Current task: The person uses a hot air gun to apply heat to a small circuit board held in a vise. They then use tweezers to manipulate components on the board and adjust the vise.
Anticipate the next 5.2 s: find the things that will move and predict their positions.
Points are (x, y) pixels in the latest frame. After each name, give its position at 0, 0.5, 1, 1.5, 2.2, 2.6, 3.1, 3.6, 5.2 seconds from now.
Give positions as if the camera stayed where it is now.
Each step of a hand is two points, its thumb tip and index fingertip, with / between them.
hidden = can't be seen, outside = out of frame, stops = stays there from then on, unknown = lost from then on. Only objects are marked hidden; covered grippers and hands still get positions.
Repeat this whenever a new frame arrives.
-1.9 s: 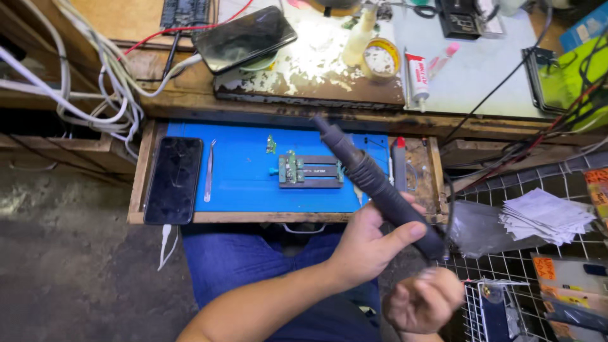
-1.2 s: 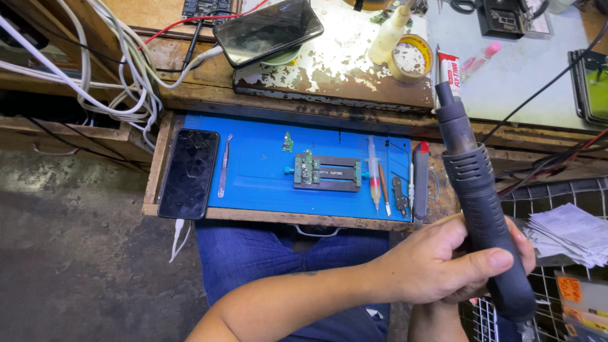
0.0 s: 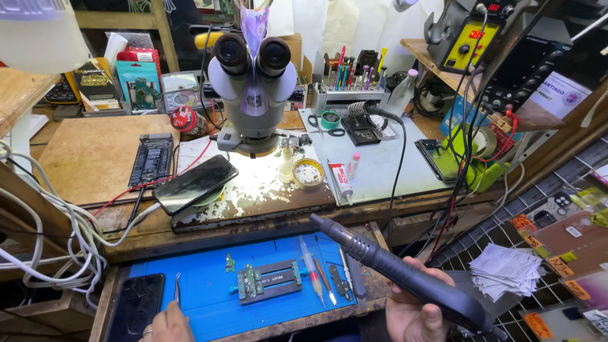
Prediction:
black hot air gun: (404, 275) (400, 291) (399, 287) (395, 276) (399, 243) (373, 230) (362, 234) (356, 235) (356, 228)
metal tweezers: (177, 292) (182, 306) (191, 301) (207, 298) (211, 299) (216, 309) (218, 310) (217, 310) (219, 304)
left hand: (186, 326)/(174, 307) (172, 332)/(173, 318) (176, 331)/(177, 311) (192, 316)/(195, 298) (199, 311)/(195, 306) (208, 314)/(203, 306) (211, 315)/(206, 306) (210, 310)/(205, 303) (208, 314)/(203, 308)
right hand: (431, 309)/(432, 276) (420, 319)/(425, 286) (421, 314)/(425, 281) (410, 301)/(423, 271) (422, 259)/(415, 224) (370, 235)/(386, 205) (358, 240)/(375, 210) (357, 235)/(373, 208) (352, 230)/(373, 204)

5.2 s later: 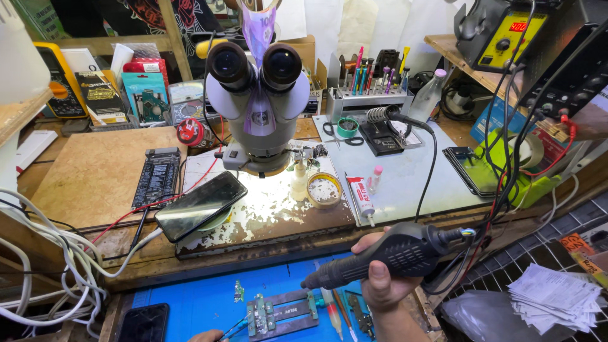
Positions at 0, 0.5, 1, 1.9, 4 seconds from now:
black hot air gun: (380, 260) (371, 264) (354, 269) (337, 279) (322, 269)
metal tweezers: (233, 331) outside (232, 340) outside hidden
left hand: (222, 341)/(217, 335) outside outside outside unknown
right hand: (375, 264)/(397, 230) (362, 270)/(386, 236) (348, 280)/(365, 241) (326, 296)/(351, 251) (317, 269)/(323, 247)

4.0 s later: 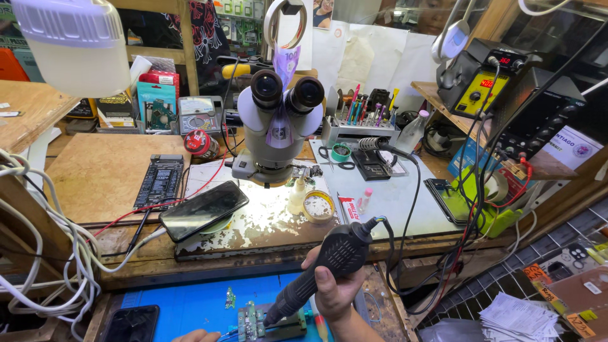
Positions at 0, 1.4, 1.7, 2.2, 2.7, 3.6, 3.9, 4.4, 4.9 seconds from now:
black hot air gun: (323, 270) (324, 274) (326, 274) (336, 281) (311, 294) (298, 305) (296, 307) (291, 307) (291, 302)
metal tweezers: hidden outside outside (228, 332) outside outside stops
right hand: (319, 269)/(324, 251) (323, 273)/(324, 256) (327, 268)/(329, 249) (323, 293)/(351, 250) (295, 311)/(315, 271) (273, 324)/(291, 286) (270, 326)/(286, 289) (269, 324)/(286, 290) (270, 319)/(293, 282)

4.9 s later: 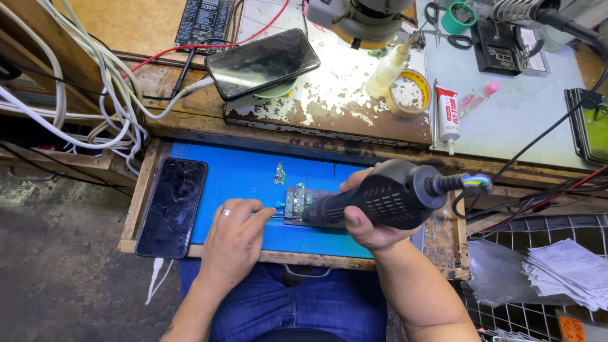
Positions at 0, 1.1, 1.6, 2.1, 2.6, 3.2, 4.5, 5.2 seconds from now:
black hot air gun: (375, 199) (377, 198) (378, 197) (395, 221) (384, 216) (376, 218) (380, 216) (373, 217)
metal tweezers: (276, 215) hidden (278, 189) (277, 212) (273, 221) stops
right hand: (343, 210)/(384, 175) (358, 204)/(375, 174) (358, 207)/(383, 171) (362, 228)/(407, 185) (347, 238)/(378, 188) (339, 234)/(374, 184) (342, 234)/(378, 184) (335, 233)/(369, 187)

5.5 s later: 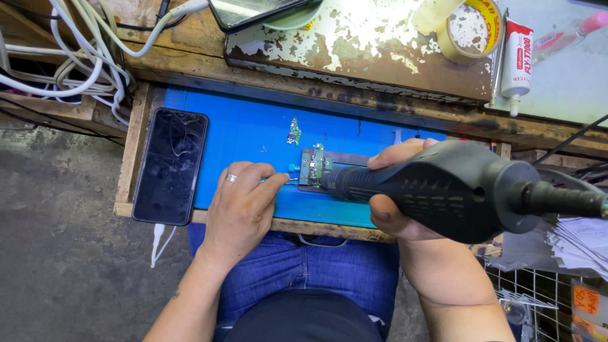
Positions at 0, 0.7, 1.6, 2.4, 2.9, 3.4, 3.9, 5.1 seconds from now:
right hand: (368, 204)/(426, 145) (371, 203)/(427, 145) (372, 204)/(430, 140) (374, 204)/(439, 143) (371, 205)/(439, 150) (375, 206)/(449, 148) (377, 202)/(438, 145) (364, 195)/(403, 156)

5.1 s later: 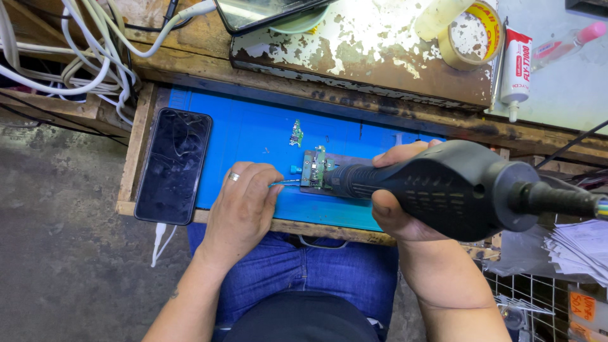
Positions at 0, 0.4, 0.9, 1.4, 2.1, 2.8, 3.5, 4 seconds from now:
right hand: (367, 196)/(405, 158) (376, 199)/(416, 155) (370, 195)/(416, 157) (371, 195)/(416, 158) (372, 196)/(418, 156) (377, 200)/(430, 158) (372, 201)/(421, 159) (373, 207)/(438, 156)

